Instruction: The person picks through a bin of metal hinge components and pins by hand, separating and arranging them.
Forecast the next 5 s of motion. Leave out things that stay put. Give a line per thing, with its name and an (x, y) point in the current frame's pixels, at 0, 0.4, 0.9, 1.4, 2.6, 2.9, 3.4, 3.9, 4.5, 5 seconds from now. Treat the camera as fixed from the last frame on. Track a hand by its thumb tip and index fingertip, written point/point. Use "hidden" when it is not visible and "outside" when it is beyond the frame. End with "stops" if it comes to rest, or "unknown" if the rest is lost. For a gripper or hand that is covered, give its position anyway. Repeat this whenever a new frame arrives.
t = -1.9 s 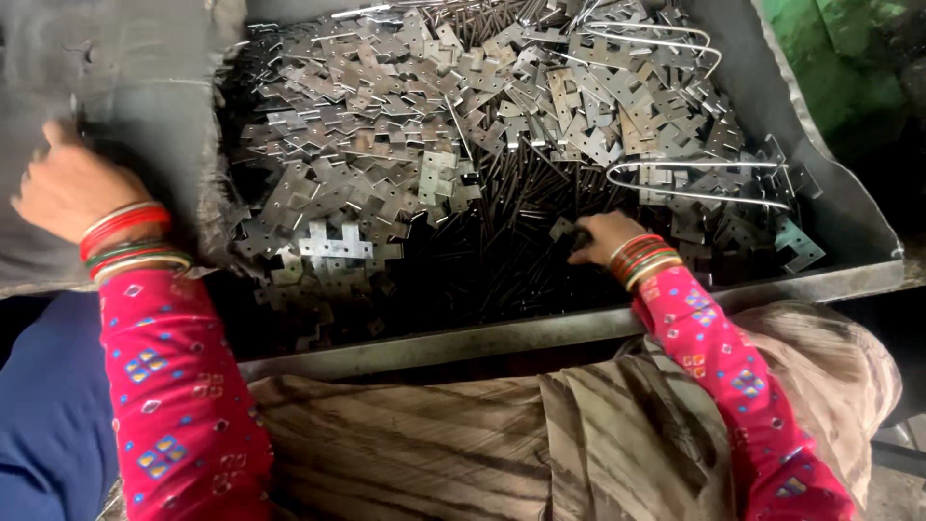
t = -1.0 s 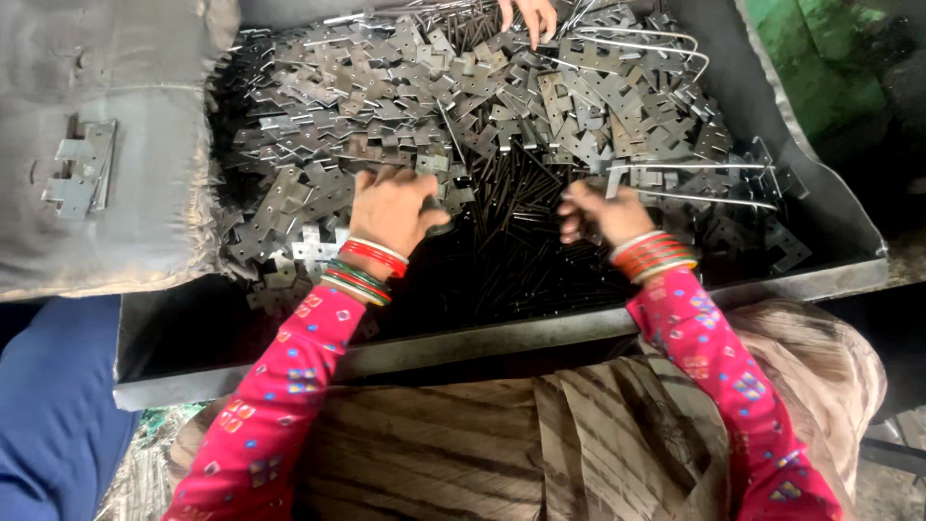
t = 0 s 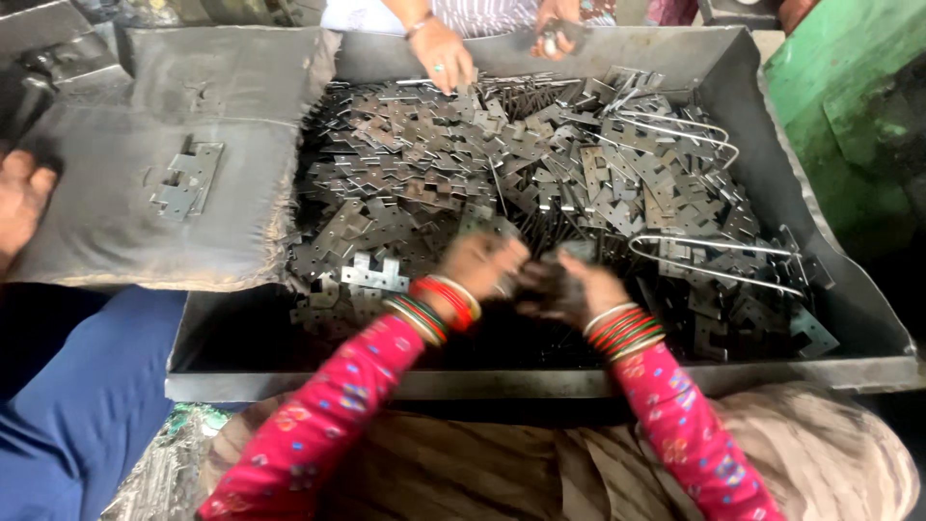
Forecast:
long U-shaped wire tool: (712, 262) (712, 262) (712, 262) (746, 261) (792, 182) (680, 237) (672, 224) (642, 180) (603, 217) (582, 183)
notched steel hinge: (492, 236) (400, 168) (187, 147) (223, 165) hidden hidden hidden hidden hidden hidden
left hand: (518, 254)/(506, 250) (390, 192)/(390, 194) (169, 114)/(148, 98) (476, 244)/(469, 227) (509, 319)/(504, 300) (516, 344)/(496, 343) (529, 351)/(507, 355) (535, 345)/(515, 351) stops
right hand: (565, 254)/(541, 264) (509, 303)/(502, 289) (484, 350)/(486, 320) (652, 270)/(671, 249) (772, 147)/(784, 149) (661, 174)/(684, 177) (651, 213)/(686, 230) (594, 165)/(624, 171) (569, 201)/(606, 214) (549, 181)/(585, 189)

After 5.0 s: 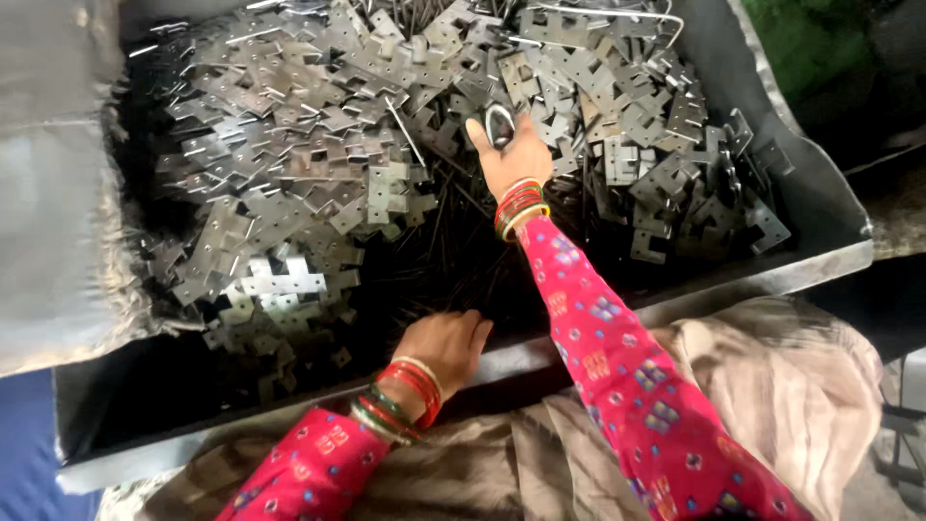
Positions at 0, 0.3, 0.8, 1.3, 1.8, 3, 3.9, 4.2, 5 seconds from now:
long U-shaped wire tool: (501, 142) (479, 127) (474, 131) (436, 164) (482, 162) (560, 138) (550, 205) (564, 207) (362, 259)
left hand: (488, 329)/(473, 339) (490, 328)/(475, 339) (493, 328)/(475, 338) (482, 328)/(458, 323) (442, 297)/(421, 258) (460, 326)/(444, 321) (456, 323)/(443, 325) (457, 321)/(440, 321) (452, 316)/(436, 316)
right hand: (472, 129)/(517, 128) (438, 110)/(478, 117) (431, 125)/(476, 123) (406, 158)/(436, 171) (486, 59)/(514, 89) (524, 117)/(546, 99) (473, 247)/(470, 236) (509, 257)/(519, 237) (329, 247)/(377, 244)

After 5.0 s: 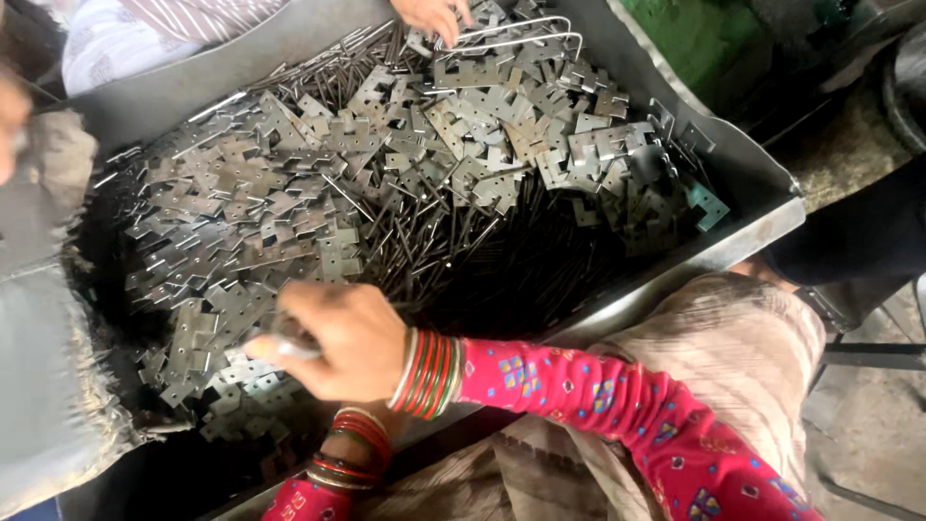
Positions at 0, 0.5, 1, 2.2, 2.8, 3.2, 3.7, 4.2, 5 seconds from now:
long U-shaped wire tool: (297, 347) (549, 117) (526, 168) (542, 212) (503, 233) (406, 332) (261, 319) (306, 323) (365, 328)
left hand: (422, 363)/(407, 365) (425, 370)/(413, 384) (432, 373)/(424, 385) (441, 360)/(430, 367) (444, 354)/(434, 360) (395, 321)/(413, 308) (279, 292)/(256, 272) (131, 266)/(104, 288) (248, 305)/(219, 310)
right hand: (258, 346)/(311, 328) (500, 162)/(487, 153) (443, 170)/(477, 176) (448, 200)/(483, 197) (398, 252)/(431, 246) (364, 423)/(362, 398) (338, 367)/(322, 303) (239, 236)/(219, 192) (438, 333)/(397, 283)

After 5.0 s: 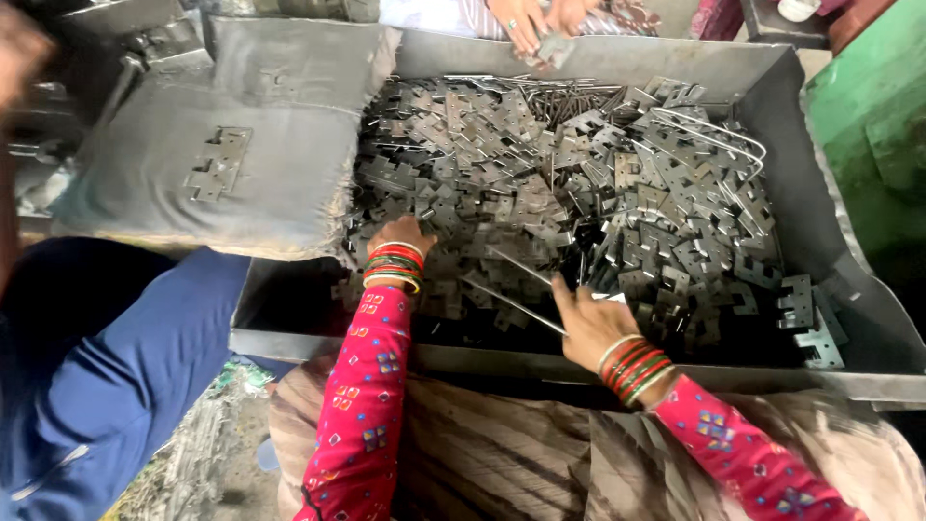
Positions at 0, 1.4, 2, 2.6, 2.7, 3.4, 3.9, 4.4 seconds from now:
long U-shaped wire tool: (528, 292) (491, 249) (465, 222) stops
notched steel hinge: hidden hidden (624, 257) (657, 223) (665, 231) (506, 242) (512, 213) (497, 191)
notched steel hinge: hidden hidden hidden hidden hidden hidden (659, 258) (601, 253)
left hand: (435, 236)/(410, 230) (446, 194)/(430, 195) (500, 253)/(495, 236) (490, 253)/(496, 241) (493, 256)/(500, 241) (503, 226)/(507, 223) (510, 202)/(514, 203) (470, 223)/(483, 198)
right hand: (574, 330)/(563, 274) (497, 296)/(528, 250) (614, 263)/(621, 249) (687, 237)/(693, 208) (697, 234)/(703, 204) (579, 324)/(564, 308) (650, 235)/(642, 238) (589, 257)/(593, 247)

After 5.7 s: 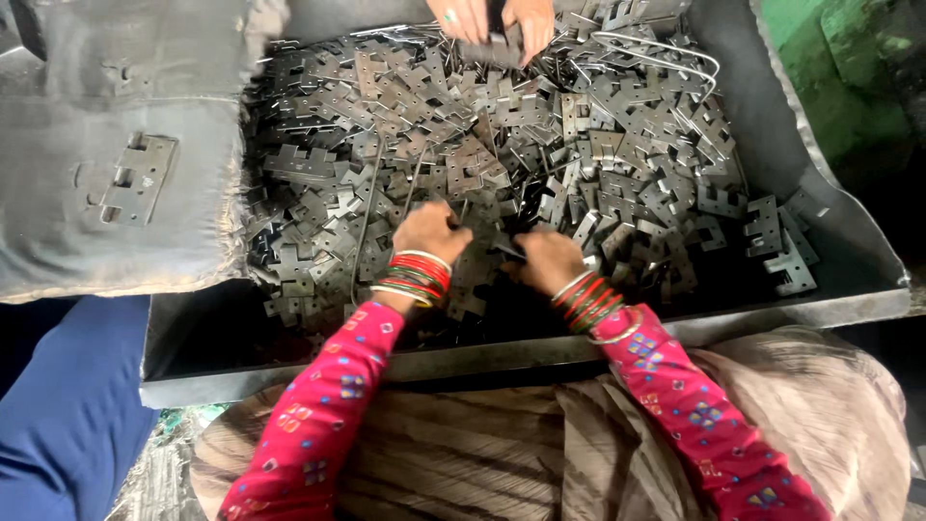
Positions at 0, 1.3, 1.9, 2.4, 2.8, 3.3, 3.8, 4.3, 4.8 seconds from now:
notched steel hinge: (509, 249) (503, 216) (126, 160) (118, 178) stops
notched steel hinge: hidden hidden (555, 261) (645, 132) (568, 198) (557, 219) (571, 231) (482, 211) (294, 141)
left hand: (466, 232)/(446, 223) (493, 243)/(494, 223) (127, 146)/(112, 131) (467, 248)/(449, 245) (470, 255)/(448, 231) (469, 226)/(454, 209) (470, 197)/(477, 188) (469, 229)/(462, 201) (311, 157)/(310, 160)
right hand: (509, 269)/(518, 247) (532, 224)/(517, 223) (557, 280)/(563, 260) (679, 163)/(674, 130) (552, 216)/(547, 215) (548, 235)/(558, 224) (560, 210)/(551, 209) (524, 272)/(530, 247) (593, 214)/(585, 206)

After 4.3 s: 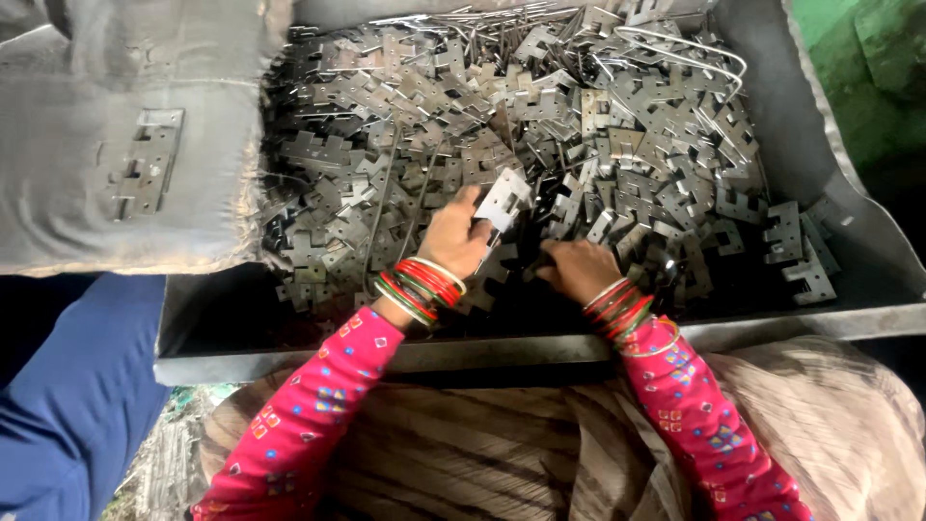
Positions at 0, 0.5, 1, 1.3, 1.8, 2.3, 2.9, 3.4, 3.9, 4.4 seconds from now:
notched steel hinge: (502, 203) (316, 126) (147, 151) (156, 163) (156, 163) (156, 163) (156, 163) (156, 163) hidden hidden
notched steel hinge: hidden (573, 220) (677, 120) (675, 194) (658, 205) (643, 214) (512, 204) (458, 139) (193, 119) (192, 119)
notched steel hinge: hidden hidden hidden hidden hidden hidden hidden hidden (574, 246) (722, 184)
left hand: (486, 221)/(481, 193) (332, 144)/(330, 147) (225, 120)/(174, 88) (484, 235)/(474, 240) (467, 276)/(466, 227) (416, 173)/(417, 175) (518, 210)/(504, 196) (434, 154)/(445, 152) (190, 129)/(162, 105) (461, 208)/(451, 183)
right hand: (540, 267)/(547, 242) (615, 210)/(607, 202) (693, 160)/(701, 133) (662, 178)/(651, 170) (529, 305)/(529, 286) (642, 172)/(632, 176) (566, 209)/(548, 220) (582, 236)/(587, 224) (599, 244)/(597, 243) (729, 157)/(710, 151)

